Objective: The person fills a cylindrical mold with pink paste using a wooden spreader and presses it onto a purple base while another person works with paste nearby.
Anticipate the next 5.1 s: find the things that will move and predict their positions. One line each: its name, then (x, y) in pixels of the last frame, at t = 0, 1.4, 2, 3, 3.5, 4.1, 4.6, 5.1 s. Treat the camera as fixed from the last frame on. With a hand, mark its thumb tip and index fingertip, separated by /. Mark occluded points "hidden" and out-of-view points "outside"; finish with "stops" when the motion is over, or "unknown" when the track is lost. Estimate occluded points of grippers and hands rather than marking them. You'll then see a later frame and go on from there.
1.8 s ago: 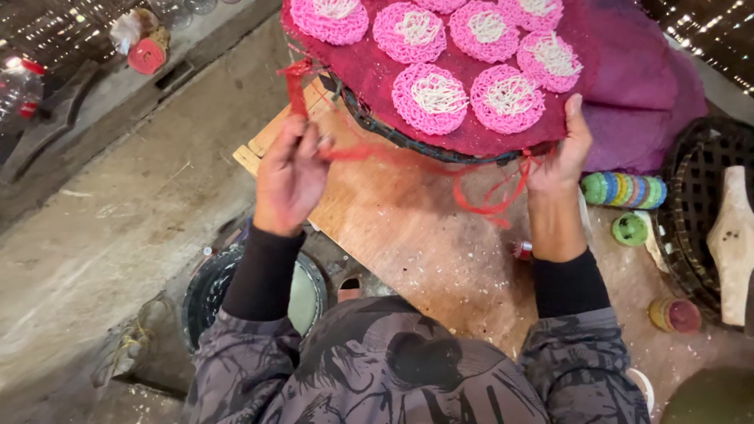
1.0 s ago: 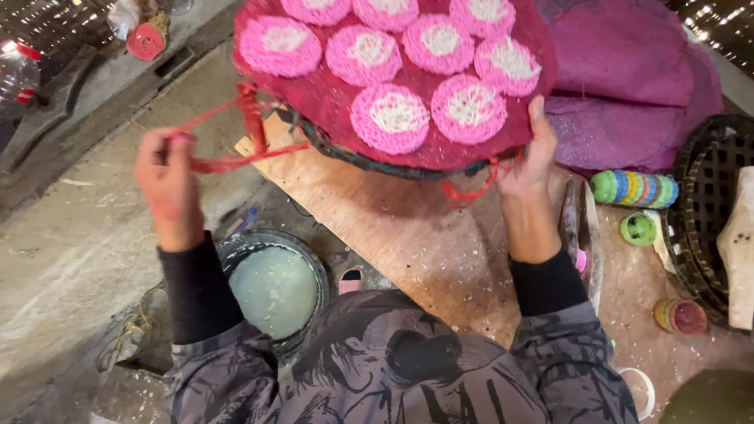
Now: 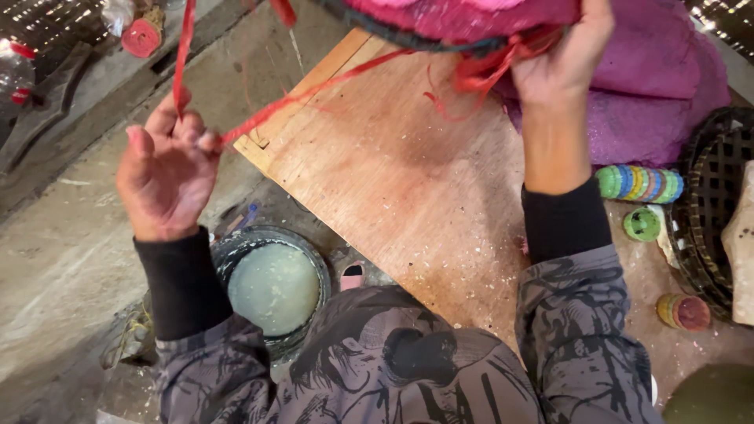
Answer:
round tray of pink noodle cakes with red string: (454, 16) (361, 141) (361, 143) (369, 119) (358, 131) (348, 119) stops
red cylindrical mold with wooden handles: (561, 239) (561, 239) (561, 239) (561, 239) (561, 239) (561, 239) (559, 273) (549, 272)
wooden press handle with white plunger: (584, 244) (584, 244) (584, 244) (584, 244) (584, 244) (584, 244) (591, 290) (572, 279)
left hand: (126, 133)/(178, 105) (251, 251)/(252, 247) (243, 244)/(253, 244) (20, 186)/(12, 180) (35, 131)/(3, 119) (168, 70)/(148, 85) (491, 209)/(517, 191) (538, 297)/(562, 256)
right hand: outside (461, 124)/(459, 130) (443, 105)/(436, 113) (459, 98)/(444, 92) (444, 108)/(431, 110) (520, 151)/(523, 149) (541, 335)/(595, 343) (549, 327)/(588, 327)

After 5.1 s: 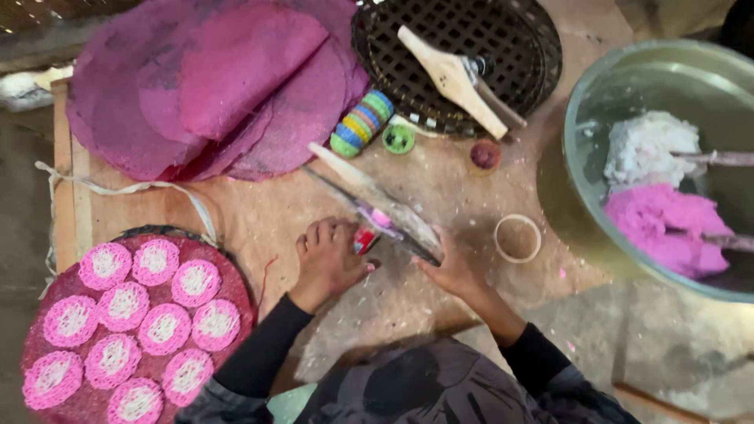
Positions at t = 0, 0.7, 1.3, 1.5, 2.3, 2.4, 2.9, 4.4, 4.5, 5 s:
red cylindrical mold with wooden handles: (371, 227) (264, 85) (272, 85) (272, 85) (272, 85) (272, 85) (272, 85) (278, 305) (280, 323) (287, 370)
wooden press handle with white plunger: (389, 210) (259, 61) (265, 62) (265, 62) (265, 62) (265, 62) hidden (273, 266) (265, 283) (295, 317)
pale wooden press with dark cylinder: (457, 80) (455, 70) (492, 64) (526, 64) (503, 64) (492, 61) stops
dark woven bamboo tray: (454, 59) (454, 59) (450, 47) (460, 43) (379, 169) (363, 210) (391, 259) (378, 258) stops
round purple mesh cloth: (295, 130) (295, 130) (295, 130) (295, 130) (295, 130) (295, 130) (295, 130) (295, 130) (295, 130) (271, 123)
left hand: (374, 265)/(351, 223) (291, 80)/(275, 88) (387, 46)/(364, 46) (397, 18)/(383, 21) (240, 213)/(242, 214) (247, 253)/(248, 251) (309, 313)/(293, 309) (319, 289)/(291, 270) (315, 289)/(294, 274) (303, 344)/(294, 323)
right hand: (416, 258)/(437, 221) (468, 105)/(500, 73) (493, 98)/(516, 83) (516, 95)/(544, 86) (501, 124)/(488, 115) (488, 159)/(470, 144) (447, 197)/(451, 186) (245, 303)/(199, 293) (243, 331)/(194, 315) (282, 124)/(286, 122)

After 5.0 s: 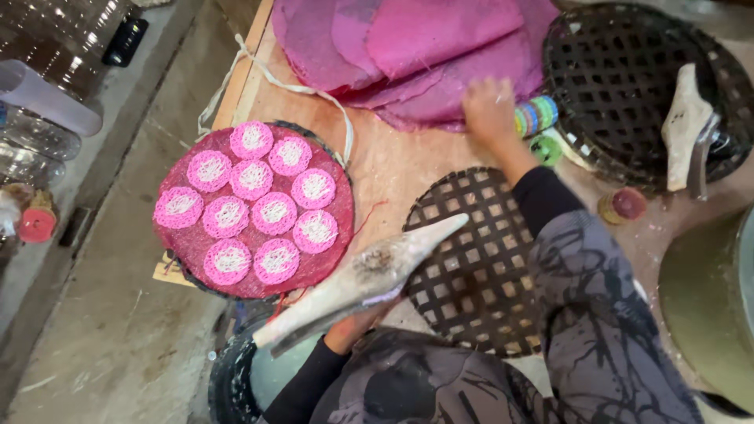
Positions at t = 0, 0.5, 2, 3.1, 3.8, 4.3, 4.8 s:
red cylindrical mold with wooden handles: (348, 312) (337, 323) (343, 299) (499, 272) (470, 251) (473, 281) (408, 234)
wooden press handle with white plunger: (371, 271) (341, 291) (331, 261) (542, 292) (682, 306) (579, 231) (500, 261)
round purple mesh cloth: (454, 92) (491, 84) (501, 258) stops
white plastic ring: (622, 297) (622, 297) (567, 265) (451, 281) stops
left hand: (394, 298)/(391, 275) (367, 309)/(365, 285) (393, 307)/(380, 285) (535, 301)/(538, 277) (505, 301)/(510, 270) (548, 287)/(548, 240) (486, 229)/(496, 227)
right hand: (465, 98)/(469, 97) (587, 109)/(585, 111) (567, 299)/(569, 294) (647, 214)/(630, 192) (749, 302)/outside (711, 249)/(703, 252) (645, 299)/(640, 263)

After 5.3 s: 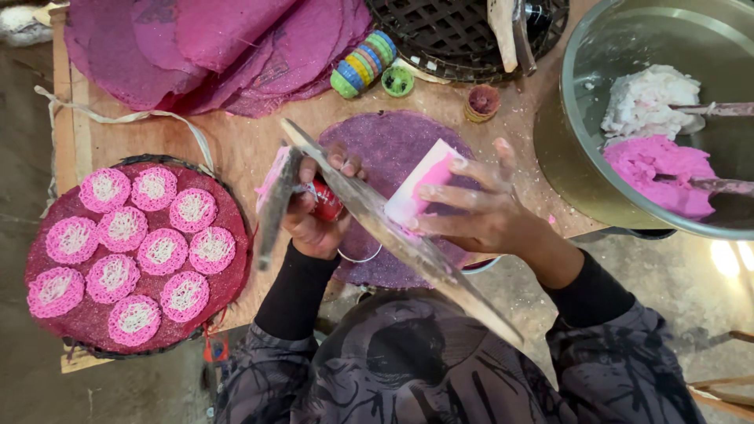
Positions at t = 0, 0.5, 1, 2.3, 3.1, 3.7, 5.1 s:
red cylindrical mold with wooden handles: (295, 194) (279, 209) (322, 228) (369, 250) (476, 190) (493, 161) (402, 143)
wooden press handle with white plunger: (398, 230) (396, 210) (395, 160) (367, 168) (432, 124) (449, 105) (512, 180)
wooden spreader for pink paste: (719, 185) (719, 185) (719, 185) outside outside (691, 180) outside
portion of pink paste: hidden hidden hidden hidden (573, 164) (502, 153) (341, 143)
left hand: (312, 205)/(309, 185) (319, 208)/(303, 194) (326, 166)/(326, 144) (331, 180)/(366, 195) (468, 155)/(441, 137) (493, 133)/(481, 136) (446, 181)/(428, 164)
right hand: (428, 229)/(419, 227) (540, 171)/(530, 160) (654, 195)/(666, 177) (671, 187)/(681, 191) (692, 183)/(696, 182) (591, 184)/(594, 161) (687, 197)/(710, 193)

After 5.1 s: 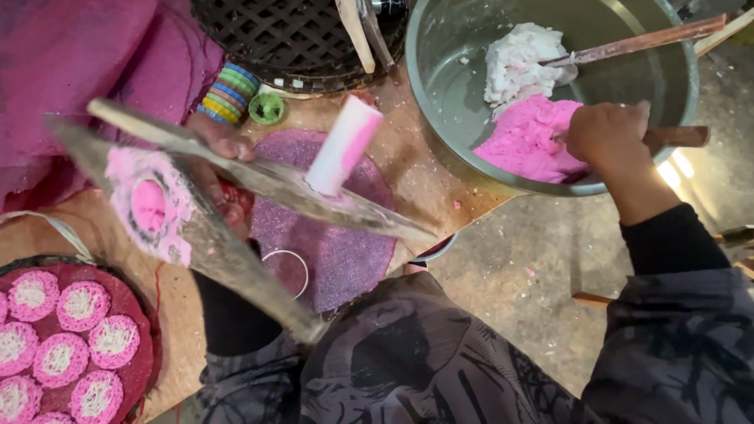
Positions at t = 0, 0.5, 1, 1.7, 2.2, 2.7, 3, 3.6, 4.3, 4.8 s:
red cylindrical mold with wooden handles: (153, 206) (205, 176) (279, 265) (269, 260) (248, 289) (266, 290) (281, 277) (250, 297) (275, 253) (216, 298)
wooden press handle with white plunger: (316, 198) (385, 228) (360, 216) (275, 215) (241, 259) (262, 260) (277, 247) (242, 273) (285, 224) (239, 254)
wooden spreader for pink paste: (642, 138) (597, 112) stops
portion of pink paste: (148, 204) hidden hidden hidden hidden hidden (269, 293) stops
left hand: (233, 226)/(207, 214) (238, 193)/(235, 172) (319, 275)/(289, 247) (160, 344)/(125, 256) (86, 333)/(123, 313) (109, 322)/(146, 319) (138, 301)/(167, 303) (100, 326)/(135, 324) (198, 326)/(172, 258) (266, 264)/(231, 244)
right hand: (556, 137)/(576, 127) (452, 182)/(429, 191) (349, 254)/(344, 180) (329, 226)/(326, 239) (307, 229)/(330, 244) (319, 237)/(338, 228) (330, 223)/(364, 219) (293, 260)/(326, 253) (322, 232)/(339, 221) (321, 268)/(315, 244)

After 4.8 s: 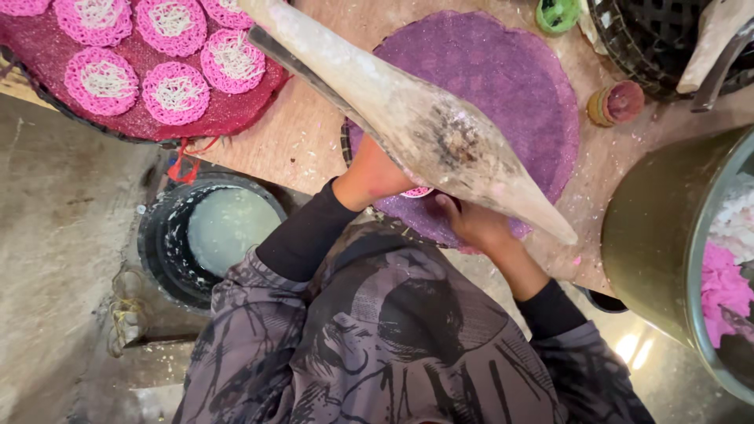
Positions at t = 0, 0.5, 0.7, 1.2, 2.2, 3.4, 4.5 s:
red cylindrical mold with wooden handles: (377, 141) (381, 140) (380, 142) (381, 141) (390, 149) (523, 172) (480, 156)
wooden press handle with white plunger: (436, 132) (440, 125) (441, 124) (439, 123) (422, 111) (597, 146) (515, 132)
dark woven bamboo tray: (457, 132) (457, 132) (457, 132) (457, 132) (457, 132) (458, 150) (479, 152)
round purple mesh cloth: (465, 127) (465, 127) (465, 127) (465, 127) (465, 127) (462, 148) (483, 157)
white plastic ring: (415, 179) (415, 179) (415, 179) (416, 181) (420, 181) (451, 219) (451, 219)
left hand: (445, 166)/(440, 117) (447, 161)/(440, 117) (447, 156)/(441, 117) (445, 157)/(438, 119) (437, 153)/(428, 118) (382, 175)/(354, 146) (468, 167)/(480, 85)
right hand: (440, 201)/(449, 176) (444, 186)/(446, 167) (443, 176)/(447, 157) (427, 207)/(406, 193) (411, 207)/(427, 155) (494, 250)/(495, 237) (516, 232)/(525, 198)

